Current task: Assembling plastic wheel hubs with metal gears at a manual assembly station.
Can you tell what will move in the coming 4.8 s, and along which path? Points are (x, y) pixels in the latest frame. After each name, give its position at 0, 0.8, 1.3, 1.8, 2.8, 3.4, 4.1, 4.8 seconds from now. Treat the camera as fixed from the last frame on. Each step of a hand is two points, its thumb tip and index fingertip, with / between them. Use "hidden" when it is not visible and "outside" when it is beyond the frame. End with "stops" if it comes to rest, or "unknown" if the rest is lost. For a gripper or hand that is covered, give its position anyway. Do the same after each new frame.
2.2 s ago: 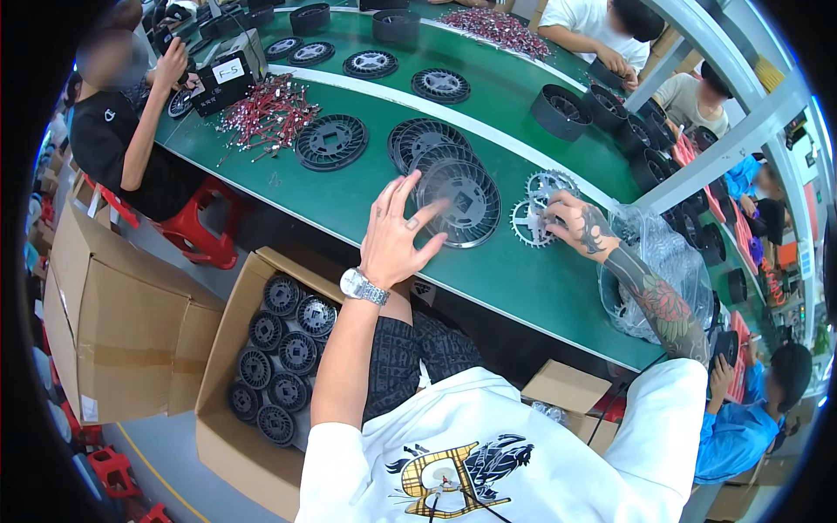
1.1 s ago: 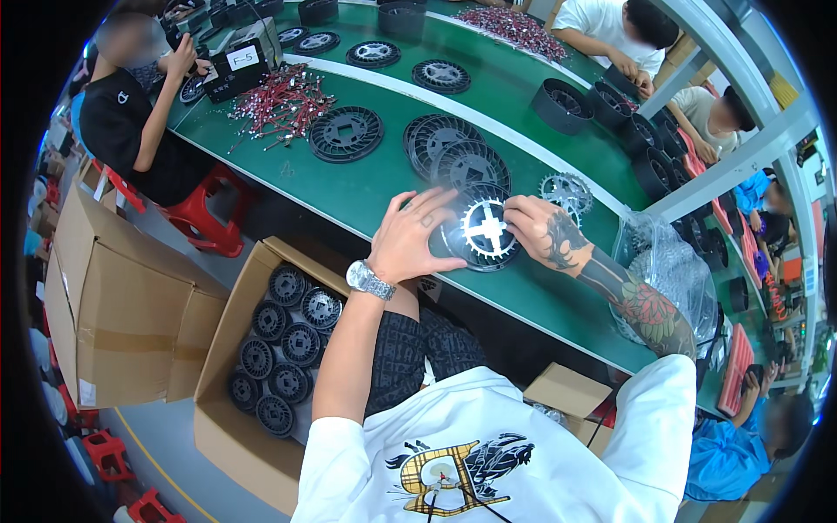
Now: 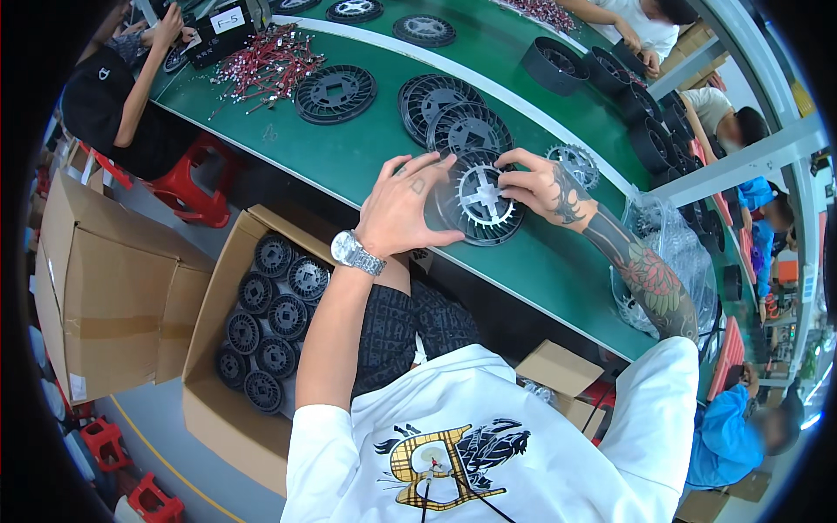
black plastic wheel hub: (480, 200) (482, 193) (503, 143) (523, 81) (441, 36) stops
black plastic wheel hub: (468, 133) (468, 133) (468, 133) (473, 148) (460, 158) (483, 180) (479, 213) (475, 212)
silver metal gear: (487, 195) (488, 188) (507, 139) (526, 80) (441, 34) stops
silver metal gear: hidden hidden hidden (561, 188) (566, 191) (561, 179) (485, 212) (480, 204)
left hand: (457, 234)/(448, 177) (449, 211)/(446, 151) (418, 194)/(445, 146) (444, 206)/(440, 176) (424, 185)/(436, 185) (447, 213)/(446, 198) (437, 200)/(455, 169) (434, 199)/(453, 167)
right hand: (508, 194)/(502, 184) (493, 248)/(470, 179) (515, 216)/(492, 151) (505, 105)/(524, 77) (577, 190)/(568, 186) (577, 184)/(572, 170) (507, 210)/(503, 198) (502, 202)/(498, 192)

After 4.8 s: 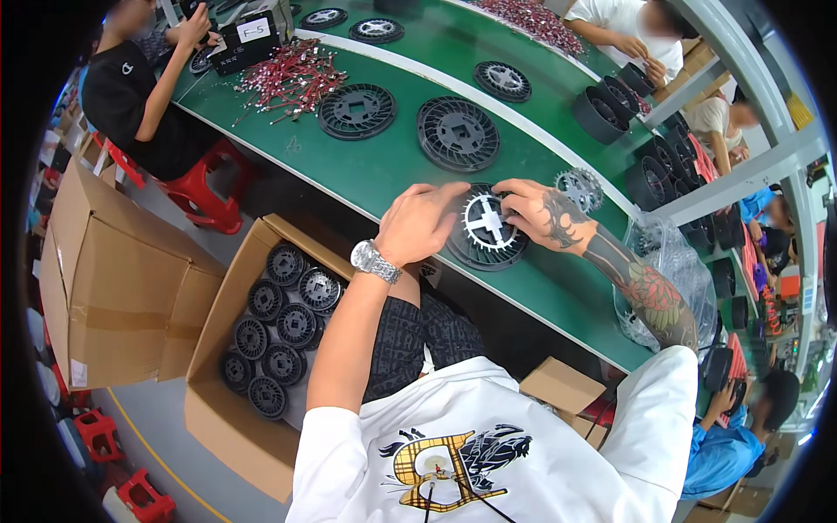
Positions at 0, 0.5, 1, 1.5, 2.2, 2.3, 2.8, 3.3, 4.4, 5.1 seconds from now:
black plastic wheel hub: (487, 228) (481, 225) (480, 224) (473, 220) (476, 221) (478, 221) (464, 224) (465, 218) (514, 86) (506, 70)
black plastic wheel hub: (459, 132) (459, 132) (459, 132) (459, 132) (459, 132) (459, 132) (459, 132) (459, 132) (459, 132) (488, 184)
silver metal gear: (490, 221) (487, 219) (486, 221) (478, 217) (480, 219) (481, 220) (470, 224) (469, 223) (519, 85) (508, 67)
left hand: (447, 215)/(465, 185) (445, 214)/(463, 184) (448, 213)/(464, 182) (446, 213)/(461, 182) (444, 212)/(461, 185) (444, 212)/(462, 185) (443, 211)/(459, 185) (439, 201)/(451, 173) (441, 205)/(443, 178) (449, 206)/(436, 193)
right hand: (510, 220)/(507, 210) (511, 220)/(507, 210) (506, 221)/(503, 213) (511, 229)/(480, 187) (503, 227)/(495, 215) (503, 227)/(497, 216) (499, 235)/(498, 224) (469, 288)/(462, 216) (499, 116)/(511, 101) (570, 175)/(565, 158)

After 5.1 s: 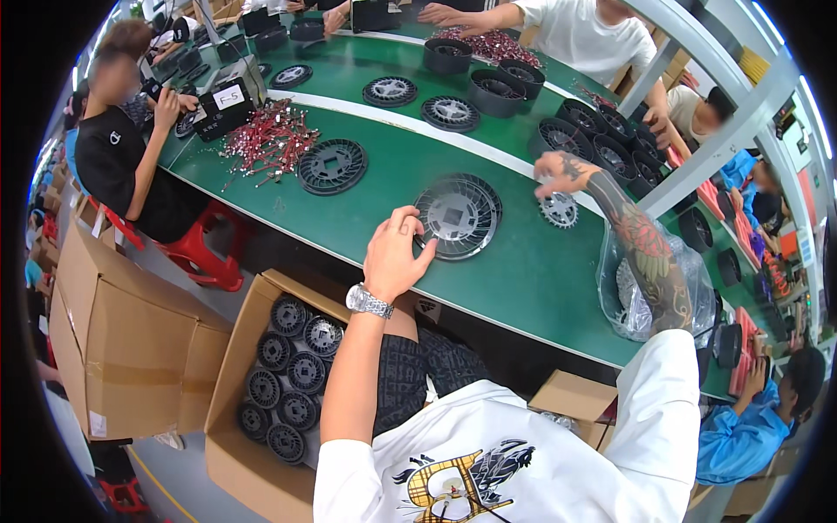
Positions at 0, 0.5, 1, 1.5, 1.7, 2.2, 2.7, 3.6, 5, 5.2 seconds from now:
black plastic wheel hub: (456, 217) (454, 232) (465, 237) (465, 239) (464, 236) (465, 245) (467, 248) (459, 249) (456, 106) (453, 104)
silver metal gear: (558, 208) (560, 211) (556, 217) (540, 221) (536, 225) (531, 208) (474, 241) (465, 243) (459, 105) (453, 101)
left hand: (432, 242)/(417, 232) (422, 235)/(416, 221) (446, 268)/(438, 226) (445, 272)/(434, 232) (442, 270)/(432, 229) (433, 256)/(438, 243) (443, 272)/(436, 240) (446, 271)/(439, 236) (442, 252)/(445, 230) (438, 253)/(438, 229)
right hand: (544, 191)/(538, 176) (582, 242)/(588, 226) (577, 200)/(574, 200) (554, 226)/(555, 213) (553, 228)/(554, 219) (548, 212)/(550, 204) (494, 240)/(493, 232) (479, 296)/(456, 240) (457, 127)/(460, 115) (409, 134)/(403, 128)

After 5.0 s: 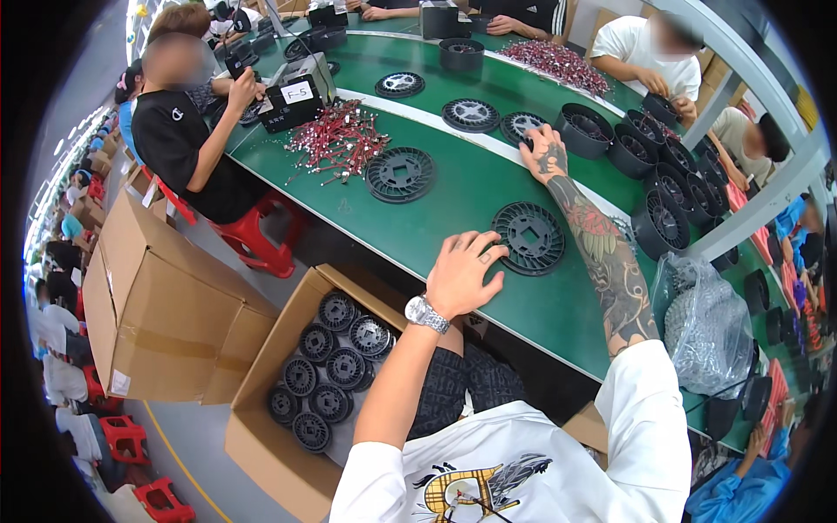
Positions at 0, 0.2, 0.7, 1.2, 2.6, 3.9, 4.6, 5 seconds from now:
black plastic wheel hub: (524, 128) (448, 113) stops
black plastic wheel hub: (527, 238) (527, 238) (527, 238) (524, 257) (518, 273) (501, 308) (485, 308) (527, 195)
silver metal gear: (527, 127) (447, 110) stops
silver metal gear: (619, 239) (619, 239) (619, 239) (617, 240) (583, 273) (507, 300) (492, 300) (530, 193)
left hand: (498, 274)/(504, 252) (494, 273)/(497, 250) (504, 280)/(510, 258) (501, 271)/(491, 258) (495, 268)/(489, 244) (491, 262)/(503, 241) (490, 262)/(499, 238) (445, 230)/(438, 203)
right hand: (522, 146)/(525, 134) (474, 149)/(468, 142) (476, 131)/(475, 119) (620, 258)/(629, 251) (607, 270)/(610, 260) (548, 278)/(546, 268) (536, 295)/(530, 266) (529, 207)/(533, 171)

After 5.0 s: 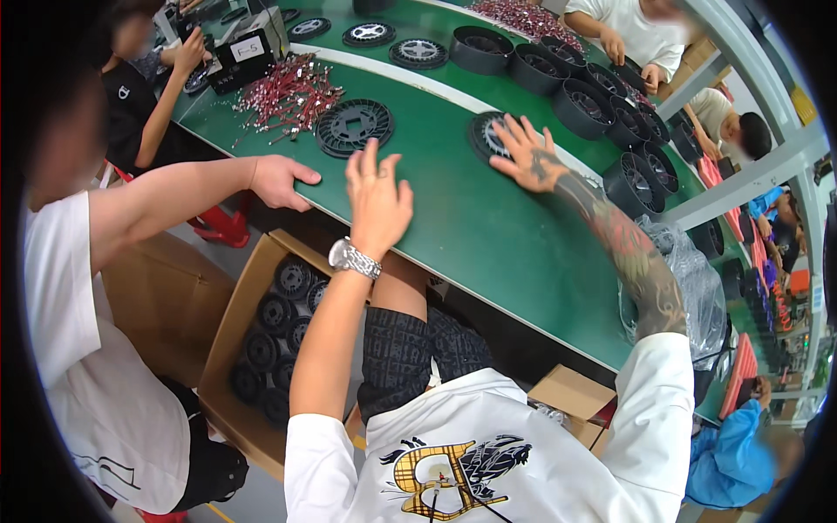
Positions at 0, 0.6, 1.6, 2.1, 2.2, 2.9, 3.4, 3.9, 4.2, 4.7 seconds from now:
black plastic wheel hub: (497, 139) (494, 79) (486, 78) stops
black plastic wheel hub: (354, 128) (387, 138) (441, 175) (438, 175) (437, 176) (446, 191) (449, 188) (448, 207) (446, 214) (446, 217)
silver metal gear: (501, 136) (497, 78) (486, 74) stops
silver metal gear: (589, 196) (589, 196) (593, 200) (591, 201) (587, 191) (582, 198) (563, 210) (506, 206) (465, 212) (453, 212)
left hand: (402, 184)/(394, 154) (404, 186)/(395, 153) (419, 201)/(408, 194) (416, 201)/(409, 193) (413, 201)/(406, 193) (416, 203)/(407, 193) (415, 193)/(411, 174) (419, 199)/(418, 183) (417, 198)/(422, 175) (416, 196)/(423, 173)
right hand: (492, 161)/(496, 125) (467, 93)/(482, 75) (599, 210)/(606, 205) (584, 215)/(591, 210) (589, 204)/(593, 200) (594, 196)/(582, 167) (578, 207)/(572, 195) (524, 209)/(520, 197) (486, 213)/(480, 202) (474, 209)/(468, 201)

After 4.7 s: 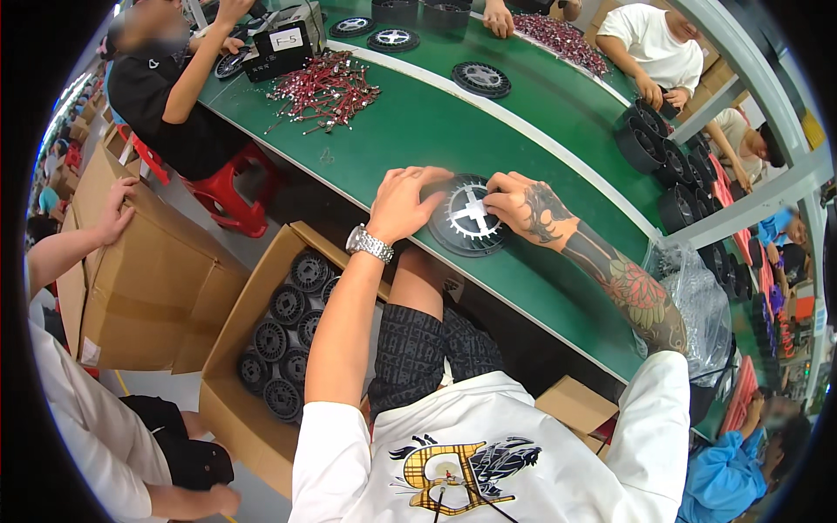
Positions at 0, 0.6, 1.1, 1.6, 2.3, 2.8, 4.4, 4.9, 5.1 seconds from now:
black plastic wheel hub: (467, 216) (466, 214) (463, 215) (464, 216) (550, 109) (529, 99) stops
silver metal gear: (475, 211) (469, 210) (467, 211) (466, 210) (552, 108) (529, 96) stops
open cardboard box of wheel hubs: (279, 356) (279, 356) (279, 356) (279, 356) (279, 356) (279, 356) (322, 340) (311, 348) (312, 349)
left hand: (439, 195)/(447, 175) (439, 192)/(448, 174) (437, 192)/(446, 174) (434, 186)/(446, 171) (422, 176)/(430, 162) (410, 166)/(415, 153) (403, 373)/(408, 374) (389, 393)/(399, 385) (386, 391)/(389, 387)
right hand: (494, 212)/(489, 204) (489, 216)/(485, 207) (487, 211)/(486, 203) (484, 210)/(482, 204) (532, 128)/(543, 107) (480, 187)/(481, 153) (488, 218)/(489, 185) (474, 215)/(476, 184) (471, 218)/(473, 188)

